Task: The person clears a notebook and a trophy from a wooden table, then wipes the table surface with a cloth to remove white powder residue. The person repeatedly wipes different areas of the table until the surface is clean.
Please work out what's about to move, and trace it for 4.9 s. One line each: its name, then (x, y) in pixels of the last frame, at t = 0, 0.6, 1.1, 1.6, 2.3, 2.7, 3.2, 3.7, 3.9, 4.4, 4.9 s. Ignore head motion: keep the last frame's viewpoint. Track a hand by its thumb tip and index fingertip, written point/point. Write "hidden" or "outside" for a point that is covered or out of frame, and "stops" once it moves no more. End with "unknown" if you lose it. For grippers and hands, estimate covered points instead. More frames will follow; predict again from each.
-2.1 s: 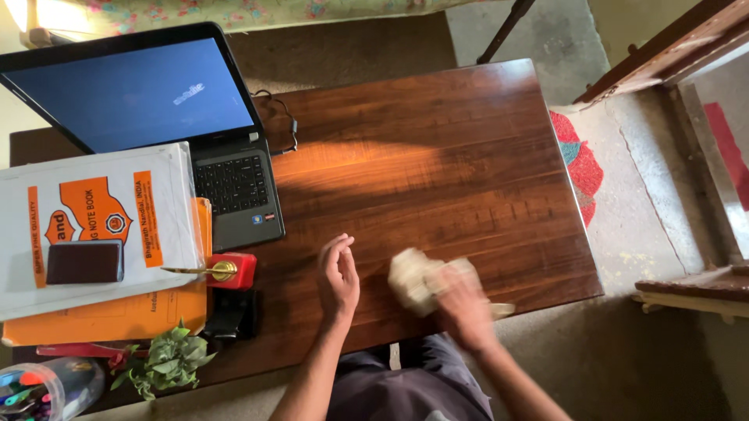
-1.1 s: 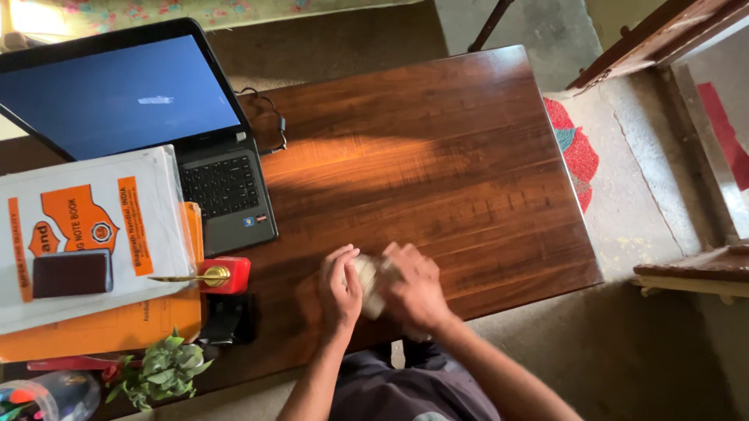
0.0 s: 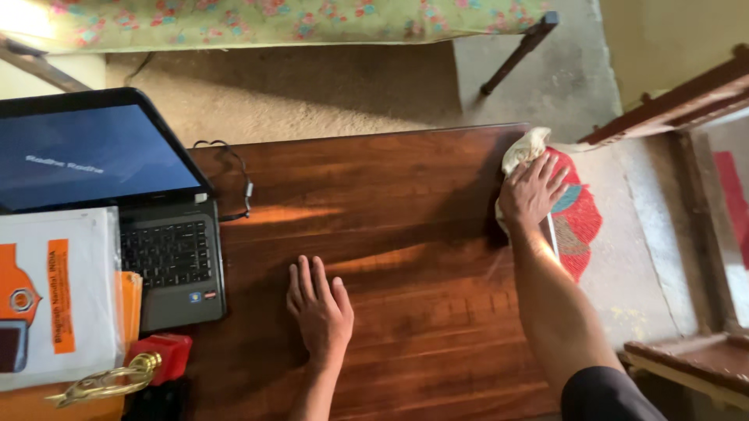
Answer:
cream wiping cloth: (522, 164) (311, 158) (245, 280) outside (599, 373) (393, 320) (486, 236) (355, 302) (334, 231) (535, 162) (550, 382)
left hand: (338, 280)/(314, 259) (305, 296)/(305, 284) (205, 344)/(207, 335) (220, 352)/(226, 344) (273, 352)/(281, 344) (274, 339)/(279, 329) (290, 321)/(294, 310) (293, 300)/(295, 288) (292, 298)/(298, 287) (303, 305)/(311, 295) (277, 348)/(286, 338)
right hand: (517, 165)/(544, 153) (316, 171)/(321, 142) (252, 295)/(241, 266) outside/(228, 417) (594, 379)/(596, 380) (409, 349)/(400, 337) (492, 266)/(486, 228) (332, 326)/(312, 298) (316, 259)/(306, 227) (523, 167)/(543, 149) (589, 351)/(597, 357)

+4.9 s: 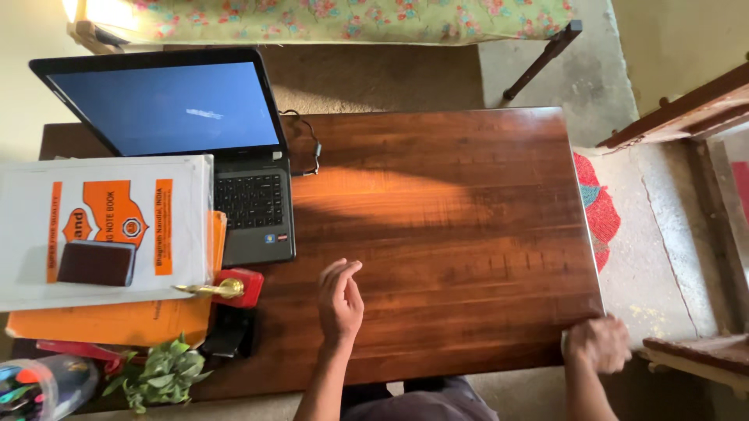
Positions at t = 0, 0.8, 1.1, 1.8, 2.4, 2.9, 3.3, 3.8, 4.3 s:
cream wiping cloth: (570, 343) (470, 292) (416, 297) (385, 301) (360, 307) (409, 313) (452, 298) (411, 232) (457, 245)
gold star trophy with red base: (227, 288) (227, 288) (227, 288) (227, 288) (239, 292) (367, 242) (412, 241) (430, 246) (417, 244)
left hand: (347, 274)/(356, 264) (361, 308)/(373, 298) (370, 296)/(377, 284) (282, 303)/(214, 317) (272, 279)/(218, 285) (386, 256)/(360, 242) (456, 283)/(426, 251) (460, 283)/(446, 262) (462, 279)/(444, 268)
right hand: (605, 312)/(612, 320) (482, 276)/(479, 260) (422, 272)/(412, 264) (386, 259)/(370, 272) (374, 267)/(356, 270) (411, 285)/(405, 244) (458, 267)/(436, 248) (429, 255)/(414, 220) (466, 244)/(474, 208)

